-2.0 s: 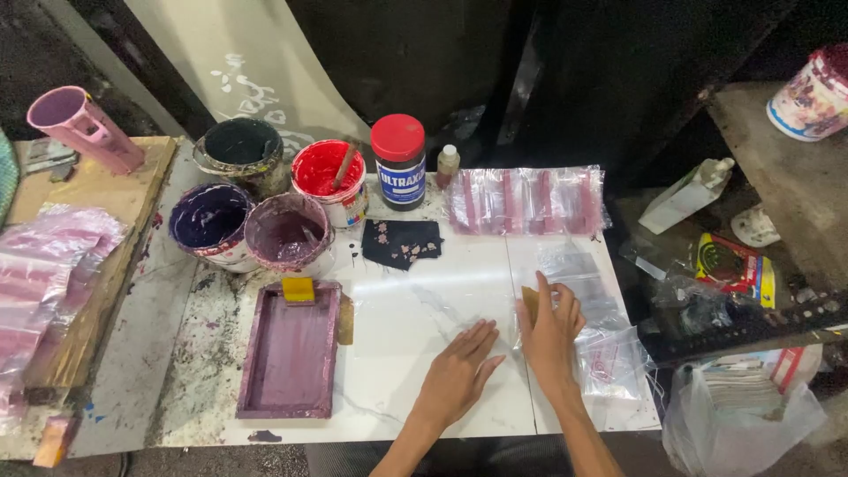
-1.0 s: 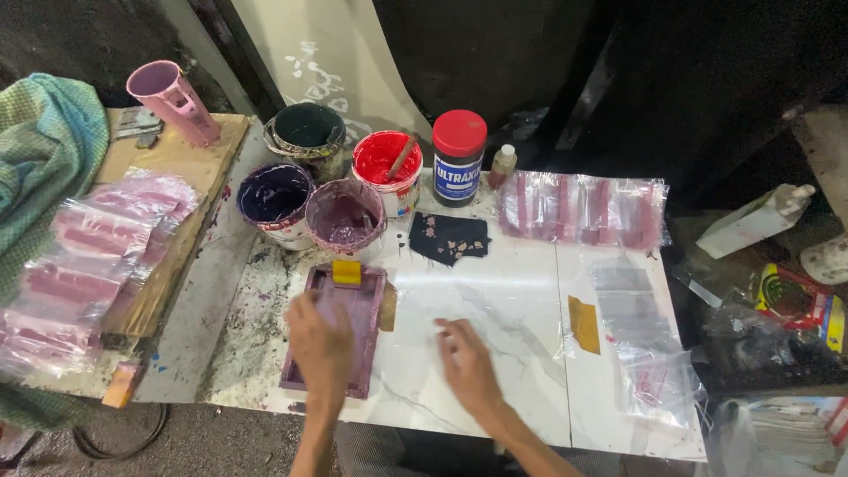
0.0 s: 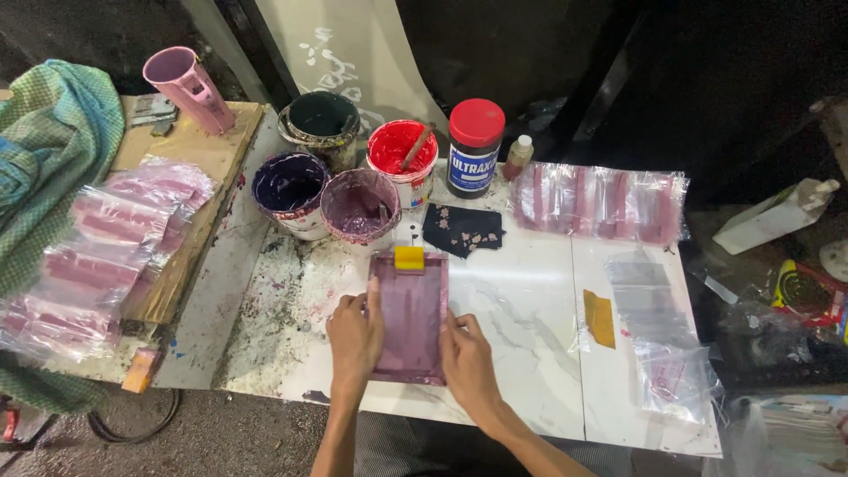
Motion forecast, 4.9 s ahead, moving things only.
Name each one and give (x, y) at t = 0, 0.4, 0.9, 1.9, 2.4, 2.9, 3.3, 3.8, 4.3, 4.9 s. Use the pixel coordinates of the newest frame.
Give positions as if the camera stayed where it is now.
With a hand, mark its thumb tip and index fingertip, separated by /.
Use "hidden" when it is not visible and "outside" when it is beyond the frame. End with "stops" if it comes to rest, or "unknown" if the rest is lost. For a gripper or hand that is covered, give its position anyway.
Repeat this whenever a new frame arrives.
purple-stained screen printing frame: (407, 318) (426, 314) (421, 311) (421, 311) (421, 311) (420, 312) (426, 324) stops
small yellow squeegee: (409, 258) (430, 255) (426, 253) (426, 253) (426, 253) (426, 253) (426, 253) (426, 253) (426, 253) hidden
white tub of mauve ink: (360, 209) (360, 209) (360, 209) (360, 209) (360, 209) (360, 209) (360, 209) (361, 211) (362, 212) (393, 245)
mauve-coated stirring stick: (383, 212) (383, 212) (383, 212) (383, 212) (383, 212) (383, 212) (383, 212) (383, 211) (383, 213) (437, 277)
left hand: (375, 283)/(376, 303) (393, 279)/(399, 298) (383, 281)/(387, 317) (382, 285)/(382, 301) (383, 285)/(383, 300) (381, 286)/(386, 317) (369, 290)/(362, 276) (394, 238)/(332, 207) (395, 236)/(329, 206) (413, 267)/(347, 246)
right hand: (443, 330)/(435, 316) (462, 326)/(459, 308) (475, 320)/(472, 305) (471, 300)/(461, 326) (479, 305)/(464, 330) (469, 320)/(459, 315) (472, 304)/(462, 297) (453, 298)/(445, 287) (457, 302)/(445, 294) (452, 315)/(457, 285)

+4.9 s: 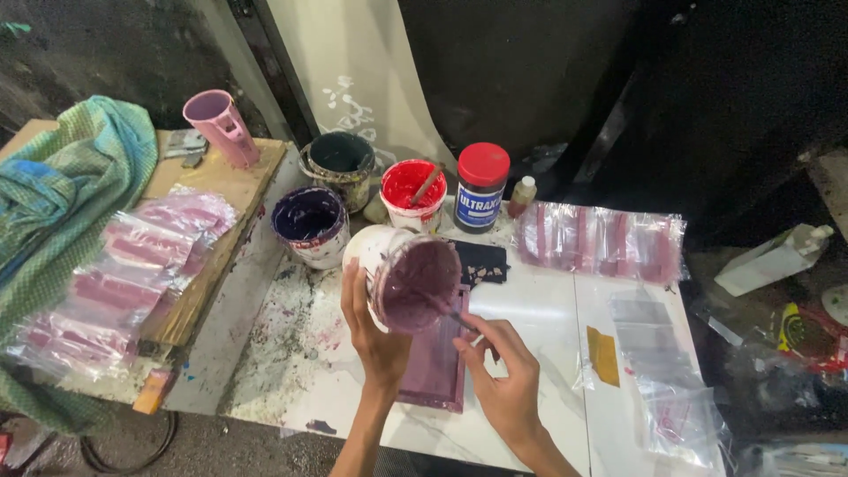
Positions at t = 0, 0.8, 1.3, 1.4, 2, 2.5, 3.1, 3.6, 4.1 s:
white tub of mauve ink: (403, 276) (420, 286) (428, 287) (431, 288) (434, 293) (428, 294) (433, 293) (434, 291) (417, 290)
mauve-coated stirring stick: (444, 307) (464, 304) (448, 331) (451, 325) (459, 326) (478, 311) (467, 332) (465, 329) (461, 313)
left hand: (421, 297)/(360, 276) (431, 305)/(379, 282) (435, 306)/(389, 283) (441, 311)/(387, 284) (436, 312)/(395, 286) (443, 319)/(390, 288) (450, 316)/(398, 286) (445, 312)/(401, 283) (427, 308)/(384, 281)
right hand: (458, 345)/(463, 316) (484, 333)/(479, 313) (468, 353)/(465, 338) (471, 345)/(471, 333) (471, 349)/(474, 336) (493, 336)/(492, 324) (485, 352)/(483, 339) (480, 347)/(478, 334) (499, 323)/(488, 313)

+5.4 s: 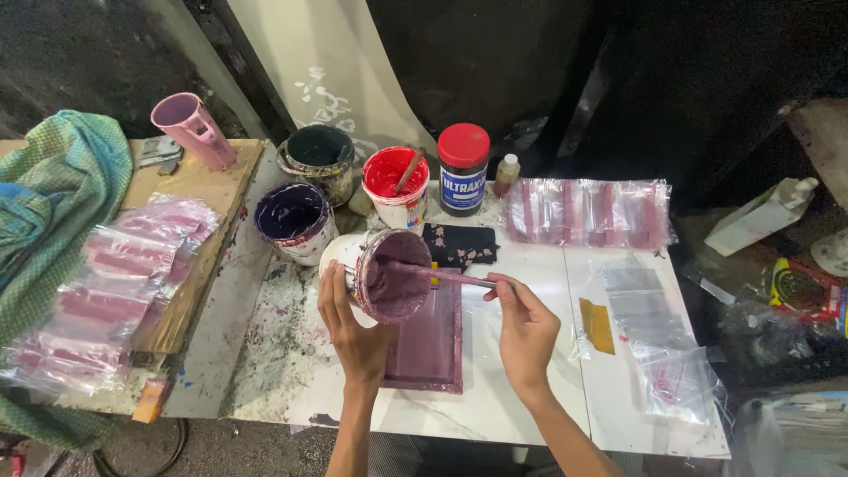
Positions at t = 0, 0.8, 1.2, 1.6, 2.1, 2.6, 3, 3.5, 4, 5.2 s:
white tub of mauve ink: (380, 274) (347, 283) (349, 284) (353, 282) stops
mauve-coated stirring stick: (443, 274) (452, 291) (451, 296) (449, 297) (451, 297) (458, 298) (463, 297) (463, 297) (458, 297) (457, 304)
left hand: (395, 296)/(339, 271) (358, 298)/(310, 282) (362, 298)/(311, 282) (365, 297)/(313, 281) (367, 297)/(314, 280) (367, 298)/(316, 280) (365, 297)/(316, 279) (364, 299)/(316, 280) (367, 298)/(314, 281) (374, 300)/(313, 285)
right hand: (502, 285)/(490, 277) (507, 299)/(497, 292) (496, 301)/(487, 295) (494, 302)/(484, 293) (496, 302)/(487, 292) (505, 303)/(496, 293) (511, 304)/(496, 295) (511, 310)/(492, 300) (505, 312)/(479, 307) (499, 331)/(479, 324)

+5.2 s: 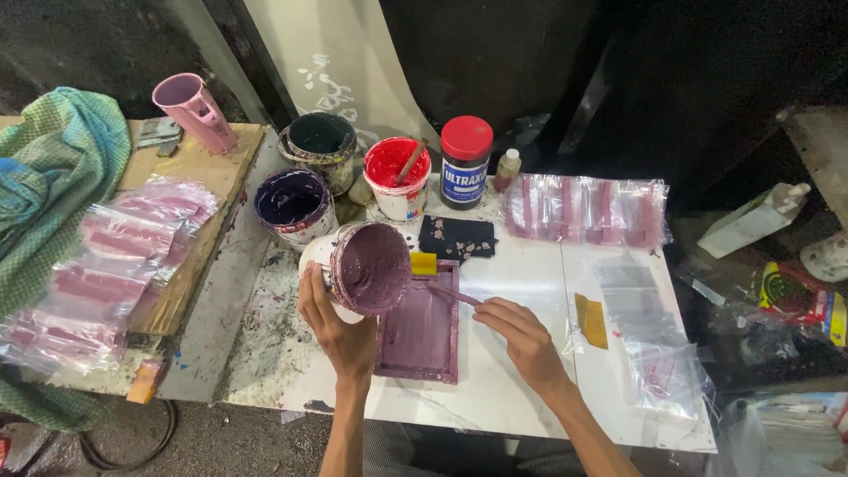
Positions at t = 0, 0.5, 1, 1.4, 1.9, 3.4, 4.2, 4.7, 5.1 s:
white tub of mauve ink: (359, 269) (358, 270) (357, 271) (360, 270) (378, 267) (365, 220) stops
mauve-coated stirring stick: (456, 294) (448, 294) (449, 293) (458, 294) (445, 267) (386, 220) stops
left hand: (374, 288)/(315, 270) (378, 289)/(315, 270) (373, 291)/(313, 273) (380, 289)/(319, 271) (393, 290)/(337, 264) (392, 242)/(328, 225) (377, 286)/(377, 286) (398, 311)/(407, 311) (475, 316)/(478, 310)
right hand: (497, 323)/(478, 315) (490, 322)/(468, 312) (492, 319)/(469, 310) (498, 323)/(479, 312) (509, 300)/(494, 289) (487, 309)/(480, 292) (483, 317)/(474, 302) (487, 319)/(479, 304) (537, 297)/(532, 290)

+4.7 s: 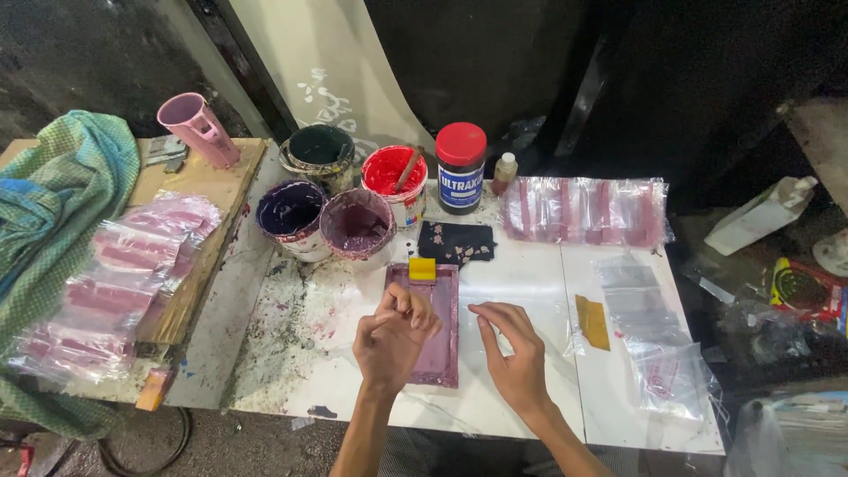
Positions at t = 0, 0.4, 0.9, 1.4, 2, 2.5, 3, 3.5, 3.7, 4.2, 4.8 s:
black rag with pink spots: (456, 242) (456, 242) (452, 241) (520, 267) (539, 256) (551, 264) (509, 281) (528, 279) (518, 303) (532, 303) (548, 299)
left hand: (389, 316)/(399, 316) (468, 319)/(471, 313) (464, 311)/(472, 303) (476, 287)/(482, 283) (450, 300)/(480, 293) (457, 315)/(478, 296) (490, 309)/(500, 265) (477, 300)/(497, 267) (490, 287)/(486, 261) (507, 298)/(486, 265) (508, 308)/(469, 263)
right hand: (480, 322)/(471, 308) (535, 299)/(530, 292) (479, 251)/(466, 235) (520, 279)/(527, 286) (560, 266)/(554, 279) (572, 268)/(551, 261) (507, 305)/(503, 288) (532, 295)/(540, 305) (529, 313)/(540, 324) (548, 297)/(545, 302) (565, 293)/(566, 309)

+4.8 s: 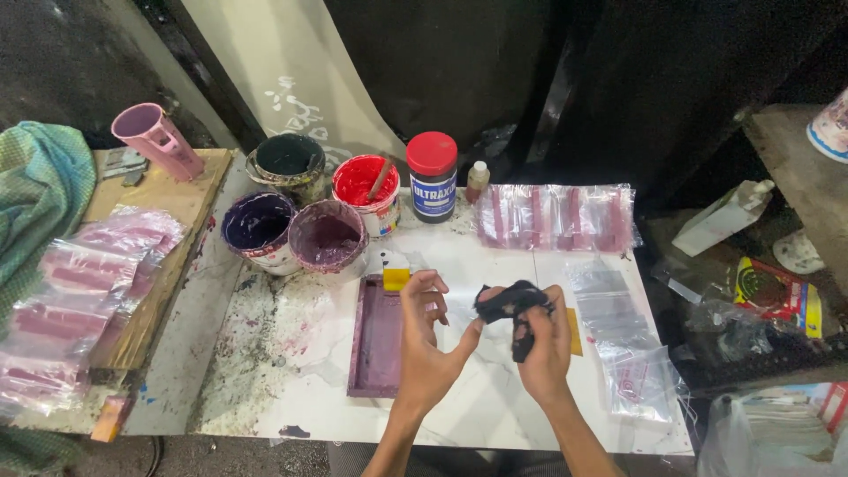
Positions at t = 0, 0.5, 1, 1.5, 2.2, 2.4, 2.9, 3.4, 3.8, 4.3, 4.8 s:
small yellow squeegee: (395, 280) (395, 280) (395, 280) (395, 280) (387, 279) (386, 280) (380, 295) (382, 330) (377, 339) (382, 300) (377, 347)
black rag with pink spots: (517, 310) (474, 282) (423, 254) (420, 249) (430, 248) stops
left hand: (477, 321)/(438, 277) (412, 314)/(394, 283) (397, 315)/(380, 290) (401, 322)/(385, 291) (418, 378)/(367, 312) (402, 399)/(358, 316) (396, 404)/(355, 323) (396, 402)/(359, 327) (395, 403)/(366, 331) (398, 404)/(364, 343) (394, 404)/(366, 343)
right hand: (534, 303)/(535, 320) (472, 290)/(480, 292) (448, 265)/(437, 249) (438, 242)/(439, 245) (401, 281)/(397, 263) (399, 281)/(396, 268) (404, 297)/(394, 292) (411, 342)/(394, 333) (392, 352)/(383, 340) (397, 304)/(394, 301) (404, 348)/(387, 342)

